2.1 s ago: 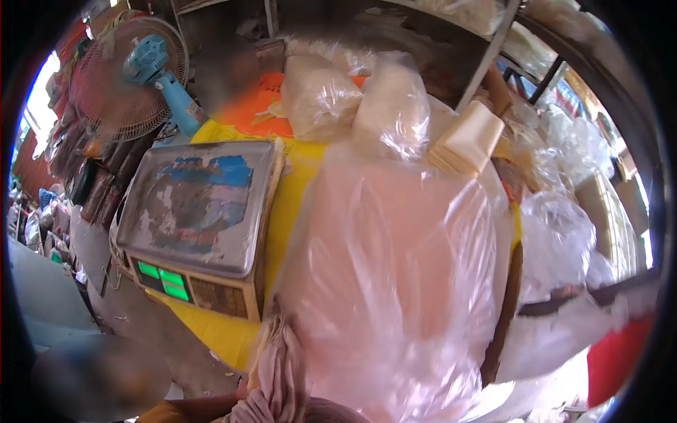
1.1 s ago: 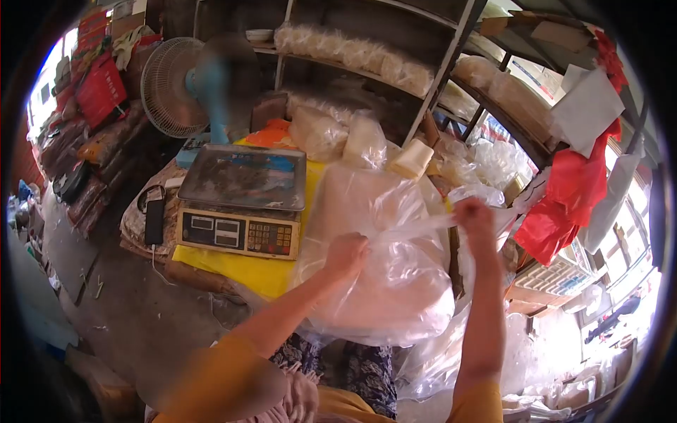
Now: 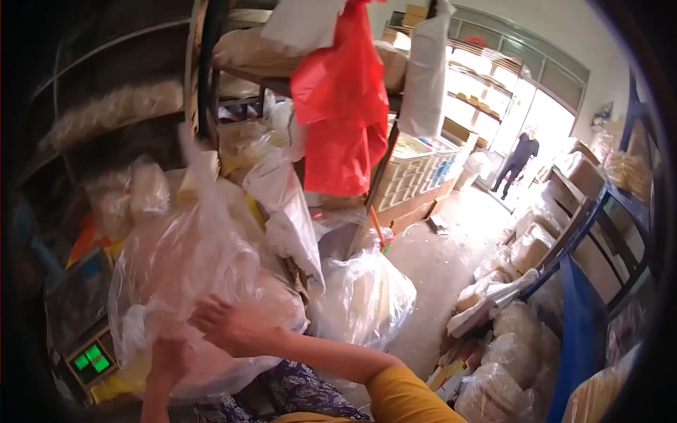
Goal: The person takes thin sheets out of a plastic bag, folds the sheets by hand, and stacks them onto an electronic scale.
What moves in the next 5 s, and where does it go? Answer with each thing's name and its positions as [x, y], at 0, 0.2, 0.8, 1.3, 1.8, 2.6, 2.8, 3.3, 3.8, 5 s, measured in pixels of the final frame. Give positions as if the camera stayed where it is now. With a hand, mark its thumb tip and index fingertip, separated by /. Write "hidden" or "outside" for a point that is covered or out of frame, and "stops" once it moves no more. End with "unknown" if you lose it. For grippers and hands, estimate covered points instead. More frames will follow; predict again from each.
large clear plastic bag: [201, 296] [200, 300] [214, 313] [217, 306] [212, 322] [225, 366] [210, 332] [214, 309] [229, 342] [408, 356]
thick stack of peach sheets: [206, 296] [206, 296] [206, 296] [212, 294] [211, 313] [191, 295] [167, 200] [176, 153] [167, 176] [200, 295]
left hand: [191, 355]/[188, 351] [203, 388]/[201, 384] [224, 394]/[221, 377] [179, 383]/[178, 373] [169, 384]/[162, 385] [82, 360]/[85, 343] [67, 256]/[50, 238] [142, 253]/[132, 241] [135, 281]/[129, 271] [396, 338]/[393, 316]
right hand: [216, 335]/[199, 319] [261, 338]/[247, 333] [250, 347]/[239, 339] [273, 296]/[278, 292] [277, 324]/[271, 326] [326, 246]/[284, 242] [251, 174]/[266, 161] [231, 195]/[235, 188] [235, 176]/[237, 184] [381, 272]/[383, 271]

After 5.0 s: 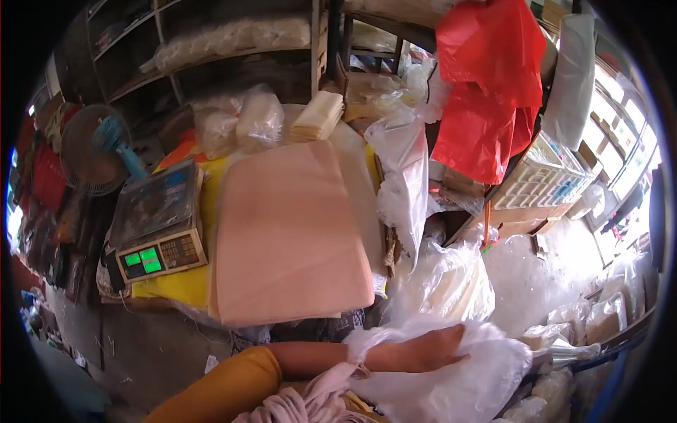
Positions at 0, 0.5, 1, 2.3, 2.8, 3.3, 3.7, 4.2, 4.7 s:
pack of flat clear bags: hidden hidden hidden outside [163, 282] [233, 126] stops
left hand: [458, 361]/[469, 335] [237, 339]/[234, 328] outside outside unknown
right hand: [478, 276]/[480, 276] [431, 254]/[433, 255] [354, 262]/[356, 264] [378, 273]/[381, 274] unknown

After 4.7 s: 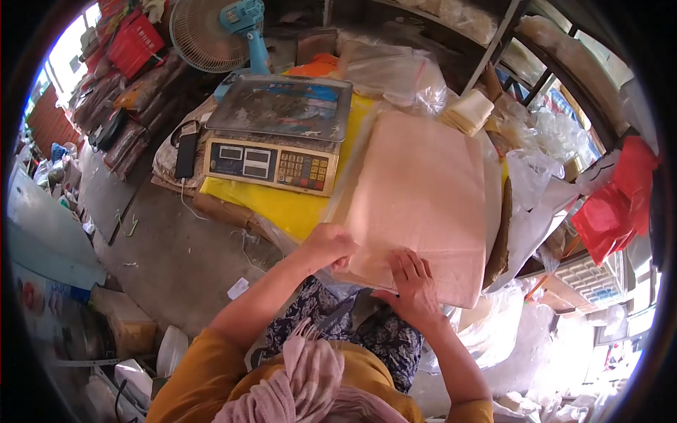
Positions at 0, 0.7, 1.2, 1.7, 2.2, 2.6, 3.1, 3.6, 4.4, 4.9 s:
thin peach sheet: [418, 203] [436, 178] [445, 180] [444, 190] [477, 168] [484, 189] [440, 224] [449, 242] [434, 240] [396, 255]
left hand: [355, 248]/[349, 253] [396, 251]/[400, 227] [444, 290]/[439, 276] [444, 287]/[441, 275] [492, 266]/[491, 252] [410, 197]/[385, 144] [363, 289]/[376, 286] [370, 242]/[369, 235] [375, 267]/[388, 254] [351, 240]/[344, 199]
right hand: [378, 295]/[393, 257] [467, 229]/[465, 222] [469, 227]/[470, 227] [473, 224]/[475, 226] [497, 185]/[497, 187] [482, 256]/[484, 242] [441, 341]/[438, 329] [496, 312]/[501, 298] [440, 292]/[450, 266] [434, 295]/[429, 277]

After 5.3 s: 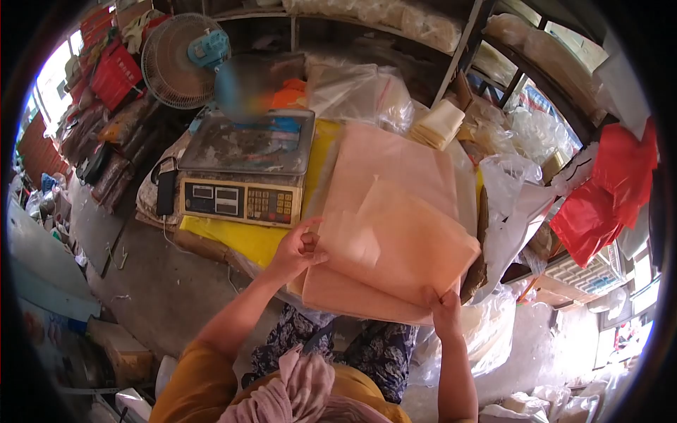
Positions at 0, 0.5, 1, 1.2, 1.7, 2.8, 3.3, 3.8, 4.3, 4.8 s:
thin peach sheet: [394, 245] [381, 249] [374, 291] [375, 285] [380, 257] [352, 236] [260, 125] [228, 144] stops
left hand: [326, 259]/[322, 221] [371, 290]/[381, 254] [316, 305]/[317, 270] [324, 305]/[328, 294] [347, 280]/[338, 248] [342, 285]/[328, 264] [229, 162]/[224, 139] [254, 203]/[249, 185] [319, 288]/[302, 282] [328, 276]/[311, 284]
right hand: [424, 292]/[425, 285] [417, 280]/[425, 269] [425, 321]/[427, 312] [423, 325]/[418, 315] [425, 282]/[432, 282] [361, 295]/[368, 271] [374, 299]/[372, 287] [339, 305]/[336, 297] [332, 308]/[334, 297] [345, 319]/[355, 286]

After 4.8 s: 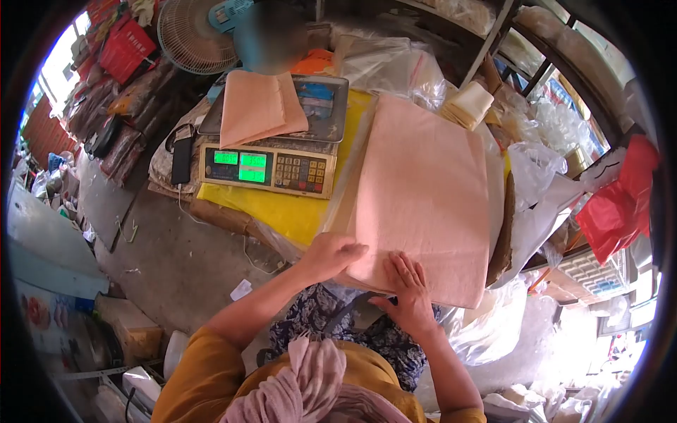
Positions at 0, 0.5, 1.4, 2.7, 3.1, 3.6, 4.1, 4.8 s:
thin peach sheet: [423, 196] [430, 182] [420, 186] [425, 191] [438, 182] [486, 154] [436, 200] [428, 224]
left hand: [365, 250]/[345, 258] [371, 221]/[377, 214] [357, 255]/[369, 221] [364, 273]/[370, 222] [366, 269]/[377, 250] [419, 259]/[419, 219] [369, 243]/[386, 234] [379, 246]/[377, 216]
right hand: [378, 297]/[391, 262] [436, 253]/[436, 230] [407, 273]/[408, 258] [389, 266]/[390, 256] [469, 226]/[465, 222] [528, 223]/[526, 194] [456, 311]/[447, 294] [477, 266]/[480, 259]

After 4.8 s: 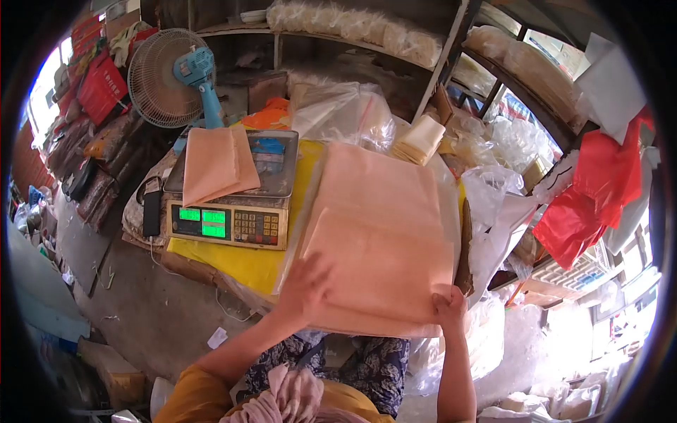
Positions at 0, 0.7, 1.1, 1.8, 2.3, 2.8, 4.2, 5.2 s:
thin peach sheet: [379, 264] [373, 272] [366, 282] [378, 268] [282, 169] [211, 157] [205, 157] [221, 161]
left hand: [331, 290]/[326, 263] [314, 300]/[311, 275] [312, 305]/[316, 284] [352, 307]/[360, 271] [265, 209]/[256, 182] [194, 173]/[192, 154] [190, 187]/[189, 171] [217, 205]/[205, 178]
right hand: [436, 296]/[439, 289] [372, 307]/[367, 281] [406, 329]/[402, 319] [412, 293]/[422, 265] [471, 274]/[470, 262] [436, 287]/[439, 276] [259, 154]/[261, 160] [334, 289]/[336, 283]

